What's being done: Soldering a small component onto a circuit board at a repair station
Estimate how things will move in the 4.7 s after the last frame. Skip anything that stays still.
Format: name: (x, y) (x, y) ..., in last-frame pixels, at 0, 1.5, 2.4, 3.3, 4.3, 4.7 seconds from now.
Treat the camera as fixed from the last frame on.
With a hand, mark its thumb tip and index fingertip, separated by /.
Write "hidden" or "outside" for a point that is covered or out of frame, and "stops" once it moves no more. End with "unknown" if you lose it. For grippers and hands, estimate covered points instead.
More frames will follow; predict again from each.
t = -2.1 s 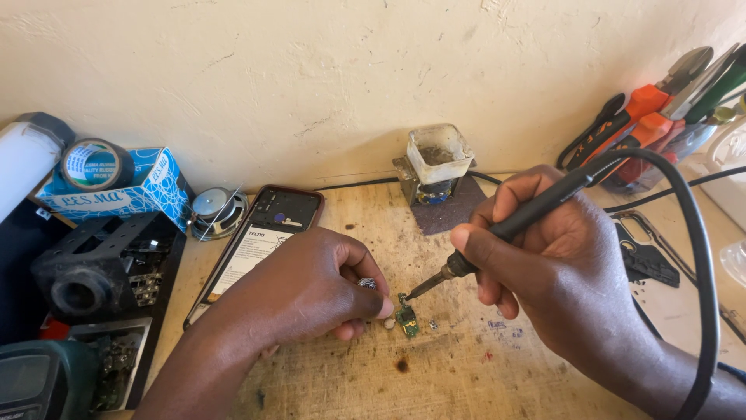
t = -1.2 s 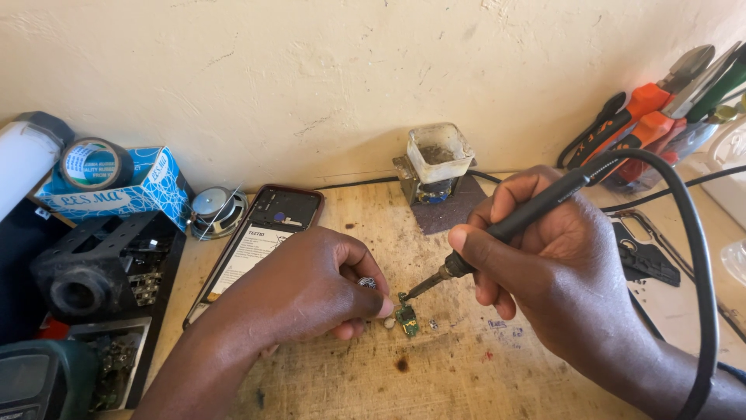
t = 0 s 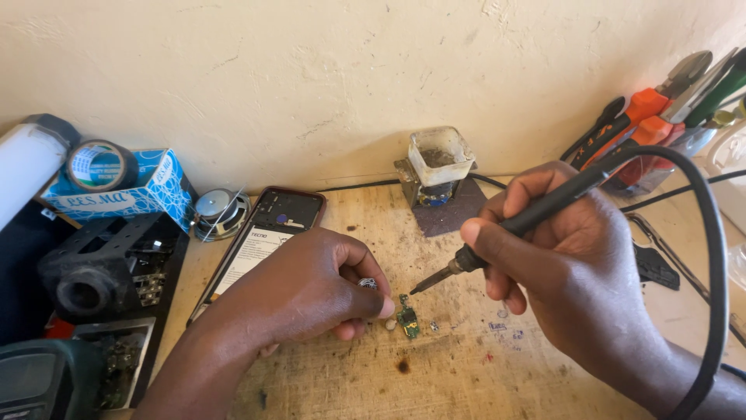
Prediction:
black soldering iron: (518, 224) (573, 152) (565, 165) (551, 101) (520, 222) (510, 236)
small coil of solder wire: (368, 283) (358, 244) (356, 240) (356, 243) (364, 287) (365, 286)
left hand: (382, 304)/(387, 319) (377, 257)/(385, 258) (376, 251)/(383, 258) (371, 255)/(379, 261) (369, 305)/(384, 326) (379, 307)/(383, 321)
right hand: (468, 227)/(516, 219) (523, 169)/(548, 161) (569, 139)/(564, 160) (507, 114)/(547, 92) (481, 239)/(523, 211) (466, 249)/(508, 230)

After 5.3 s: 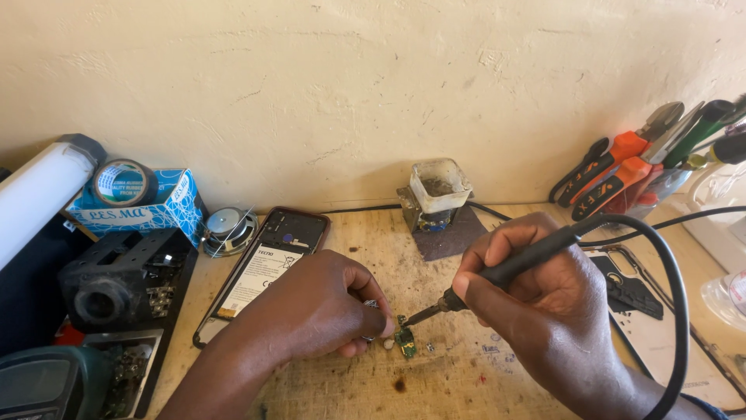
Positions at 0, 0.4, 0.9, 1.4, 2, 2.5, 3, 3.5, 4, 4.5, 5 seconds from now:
black soldering iron: (499, 274) (497, 275) (496, 278) (499, 281) (496, 285) stops
right hand: (459, 282)/(497, 266) (457, 284)/(493, 268) (457, 287)/(494, 272) (458, 287)/(496, 276) (456, 290)/(492, 279) (454, 292)/(490, 287) (456, 293)/(491, 281) (455, 292)/(488, 281) (458, 292)/(493, 276) (456, 295)/(491, 284) (456, 295)/(489, 282)

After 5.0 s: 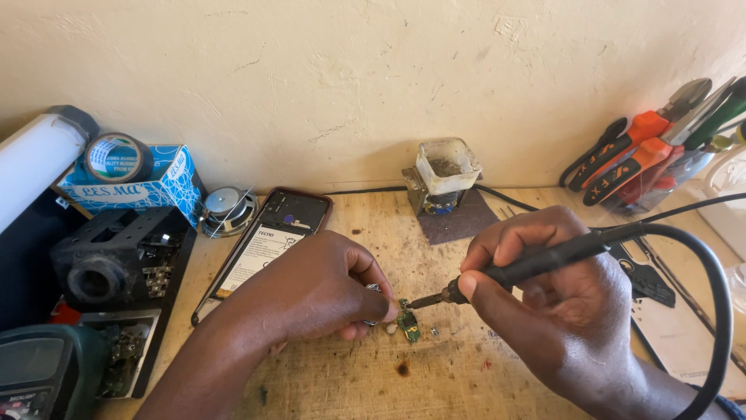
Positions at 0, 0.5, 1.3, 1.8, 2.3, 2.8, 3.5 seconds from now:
black soldering iron: (511, 273) (513, 272) (511, 279) (508, 281) (513, 284) (510, 284) (559, 231)
small coil of solder wire: (373, 289) (373, 289) (373, 289) (373, 289) (373, 289) (373, 289) (376, 261)
left hand: (395, 313)/(388, 321) (393, 312)/(388, 320) (394, 313)/(389, 321) (395, 312)/(390, 320) (395, 313)/(388, 320) (393, 313)/(390, 322) (403, 278)/(397, 286)
right hand: (467, 279)/(504, 266) (470, 279)/(510, 265) (469, 287)/(504, 270) (467, 289)/(502, 272) (471, 292)/(506, 276) (468, 293)/(504, 277) (516, 233)/(560, 215)

